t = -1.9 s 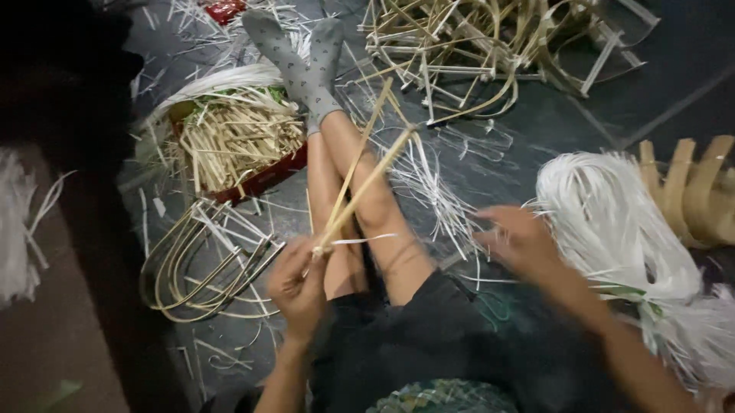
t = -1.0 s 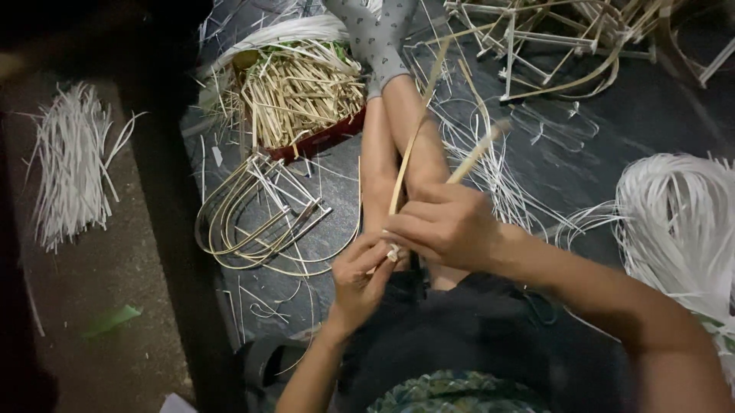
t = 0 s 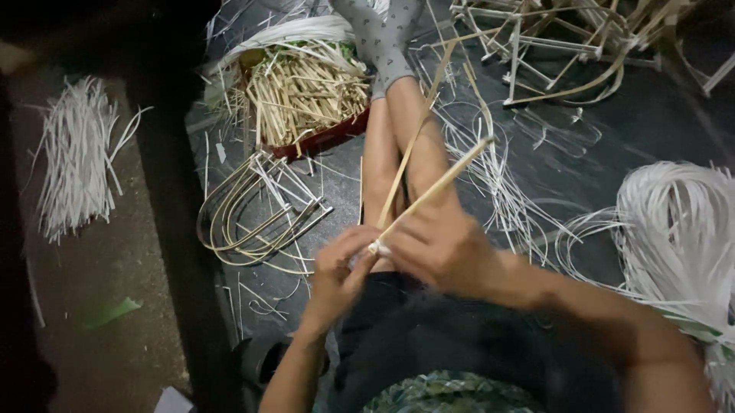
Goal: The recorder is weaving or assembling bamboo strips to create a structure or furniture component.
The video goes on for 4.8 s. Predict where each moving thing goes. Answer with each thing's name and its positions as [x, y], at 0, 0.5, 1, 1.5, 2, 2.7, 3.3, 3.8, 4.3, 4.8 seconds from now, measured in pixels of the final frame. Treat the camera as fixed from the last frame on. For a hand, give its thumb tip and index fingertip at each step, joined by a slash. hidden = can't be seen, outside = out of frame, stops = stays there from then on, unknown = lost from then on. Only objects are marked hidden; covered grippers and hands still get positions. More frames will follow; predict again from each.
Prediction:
bamboo stick and strip frame: [423, 198] [417, 213] [429, 194] [414, 210] [418, 203] [397, 197] [426, 170] [398, 201] [379, 211] [403, 230]
white binding strip: [382, 249] [415, 183] [382, 240] [422, 178] [383, 245] [394, 195] [411, 202] [415, 250] [399, 287] [422, 273]
left hand: [377, 250]/[382, 237] [371, 246]/[369, 232] [379, 248]/[381, 232] [371, 243]/[368, 231] [377, 246]/[378, 230] [356, 232]/[356, 221] [379, 219]/[379, 201] [364, 234]/[367, 225] [346, 250]/[348, 231] [364, 265]/[369, 253]
right hand: [389, 252]/[388, 239] [464, 134]/[464, 129] [386, 245]/[390, 233] [466, 138]/[468, 130] [392, 258]/[395, 245] [495, 140]/[496, 118] [416, 229]/[404, 191] [454, 262]/[454, 250] [445, 317]/[437, 313] [458, 292]/[453, 295]

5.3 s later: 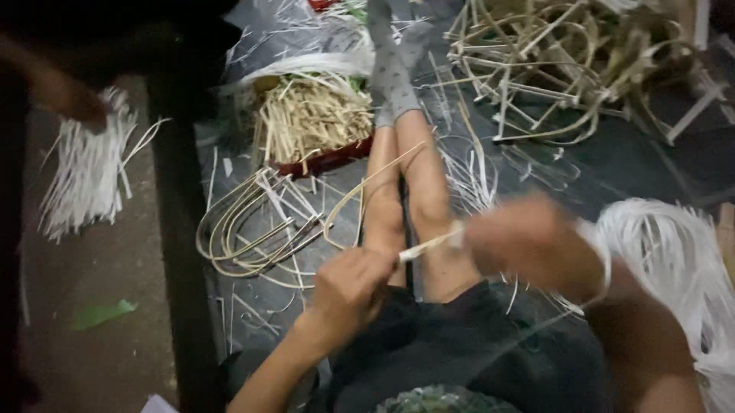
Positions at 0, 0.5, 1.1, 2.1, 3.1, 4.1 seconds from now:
bamboo stick and strip frame: [411, 252] [407, 250] [315, 200] [410, 224] [406, 239] [432, 275]
white binding strip: [456, 235] [408, 304] [410, 248] [410, 277] [410, 277] [432, 235]
left hand: [382, 283]/[390, 266] [378, 268]/[378, 253] [284, 240]/[289, 227] [372, 248]/[383, 227] [372, 269]/[385, 247] [398, 284]/[404, 266]
right hand: [444, 255]/[441, 268] [419, 330]/[437, 355] [518, 275]/[511, 278] [436, 301]/[433, 294] [437, 291]/[433, 279] [449, 211]/[441, 217]

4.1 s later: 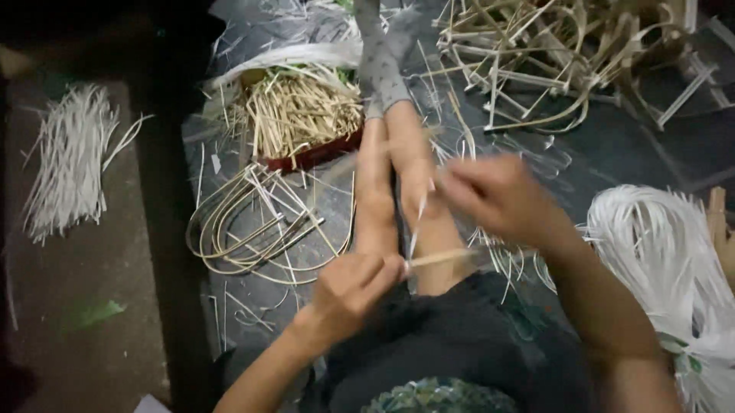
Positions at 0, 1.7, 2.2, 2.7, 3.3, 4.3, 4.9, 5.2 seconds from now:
bamboo stick and strip frame: [420, 262] [304, 184] [384, 217] [362, 237] [342, 229] [347, 231] [370, 252] [353, 234]
white binding strip: [419, 221] hidden [383, 239] [358, 222] hidden [350, 280] [363, 215] [359, 277]
left hand: [386, 272]/[391, 254] [288, 209]/[287, 202] [353, 235]/[357, 222] [340, 255]/[338, 244] [322, 252]/[324, 233] [326, 257]/[331, 232] [350, 263]/[351, 250] [333, 258]/[338, 236]

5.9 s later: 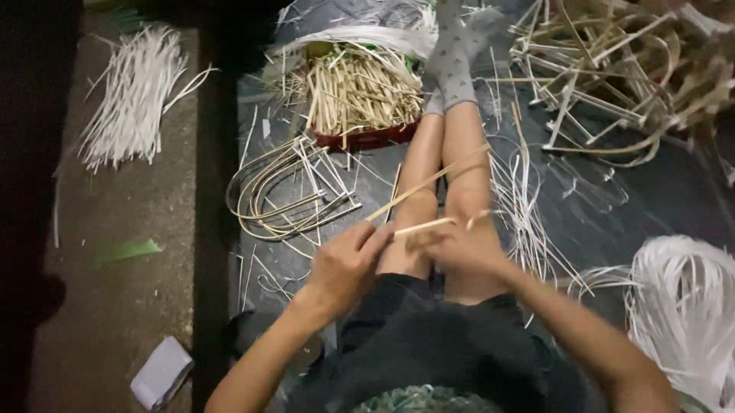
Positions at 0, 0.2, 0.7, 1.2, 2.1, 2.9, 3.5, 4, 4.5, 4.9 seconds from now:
bamboo stick and strip frame: [402, 232] [399, 231] [382, 206] [336, 194] [420, 258] [436, 276] [419, 253] [417, 250] [406, 219] [399, 224]
white binding strip: [477, 218] [408, 266] [418, 221] [461, 223] [424, 239] [444, 244] [424, 288] [446, 237] [434, 287] [430, 268]
left hand: [382, 249]/[390, 232] [384, 254]/[392, 231] [386, 254]/[397, 231] [330, 207]/[334, 197] [417, 270]/[416, 255] [422, 285]/[424, 270] [411, 268]/[416, 253] [418, 266]/[414, 251] [421, 258]/[421, 241] [418, 291]/[419, 278]
right hand: [418, 234]/[415, 243] [423, 271]/[422, 275] [433, 232]/[423, 233] [581, 241]/[584, 241] [440, 236]/[435, 234] [461, 222]/[457, 226] [441, 298]/[440, 307] [491, 230]/[476, 236] [468, 337]/[457, 326] [453, 261]/[446, 272]

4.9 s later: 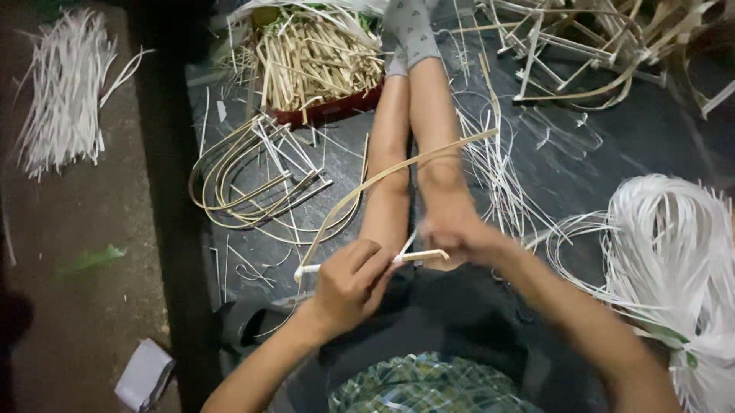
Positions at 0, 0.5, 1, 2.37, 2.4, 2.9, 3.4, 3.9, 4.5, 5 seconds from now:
bamboo stick and strip frame: [365, 201] [331, 190] [283, 185] [363, 177] [359, 178] [353, 179] [352, 183] [347, 187] [361, 182] [351, 181]
white binding strip: [409, 241] [458, 215] [433, 242] [399, 229] [399, 236] [405, 246] [391, 256] [399, 254] [418, 214] [411, 224]
left hand: [392, 268]/[390, 255] [317, 200]/[317, 193] [253, 178]/[257, 173] [383, 232]/[390, 219] [380, 232]/[389, 220] [373, 244]/[381, 228] [370, 244]/[378, 224] [375, 248]/[383, 227] [394, 257]/[400, 240] [387, 246]/[390, 233]
right hand: [431, 232]/[426, 243] [598, 230]/[598, 231] [706, 242]/[724, 237] [410, 246]/[401, 235] [409, 249]/[401, 240] [409, 248]/[406, 256] [413, 266]/[408, 274] [428, 267]/[420, 267] [428, 202]/[421, 210] [426, 216]/[417, 229]

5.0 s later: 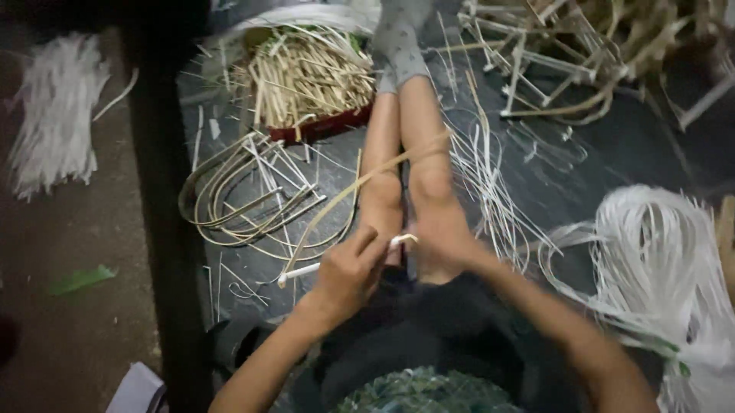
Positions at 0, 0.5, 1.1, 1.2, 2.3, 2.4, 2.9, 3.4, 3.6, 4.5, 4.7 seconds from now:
bamboo stick and strip frame: [348, 190] [346, 196] [346, 192] [352, 192] [353, 207] [350, 210] [340, 239] [418, 308] [451, 270] [425, 327] [421, 346]
white binding strip: [408, 232] [406, 257] [400, 251] [407, 231] [428, 271] [416, 260] [458, 264] [482, 273] [481, 275] [452, 294] [444, 296]
left hand: [384, 254]/[387, 242] [389, 265]/[390, 250] [381, 261]/[389, 239] [399, 271]/[394, 262] [385, 249]/[391, 249] [392, 250]/[399, 251] [450, 248]/[460, 243] [398, 139]/[400, 126] [405, 140]/[404, 131] [392, 242]/[401, 233] [393, 254]/[398, 245]
right hand: [422, 224]/[414, 237] [426, 242]/[424, 250] [415, 257]/[407, 250] [421, 215]/[414, 221] [448, 279]/[431, 263] [445, 260]/[424, 241] [454, 246]/[441, 230] [484, 229]/[481, 221] [475, 227]/[473, 221] [434, 273]/[433, 268] [426, 275]/[423, 268]

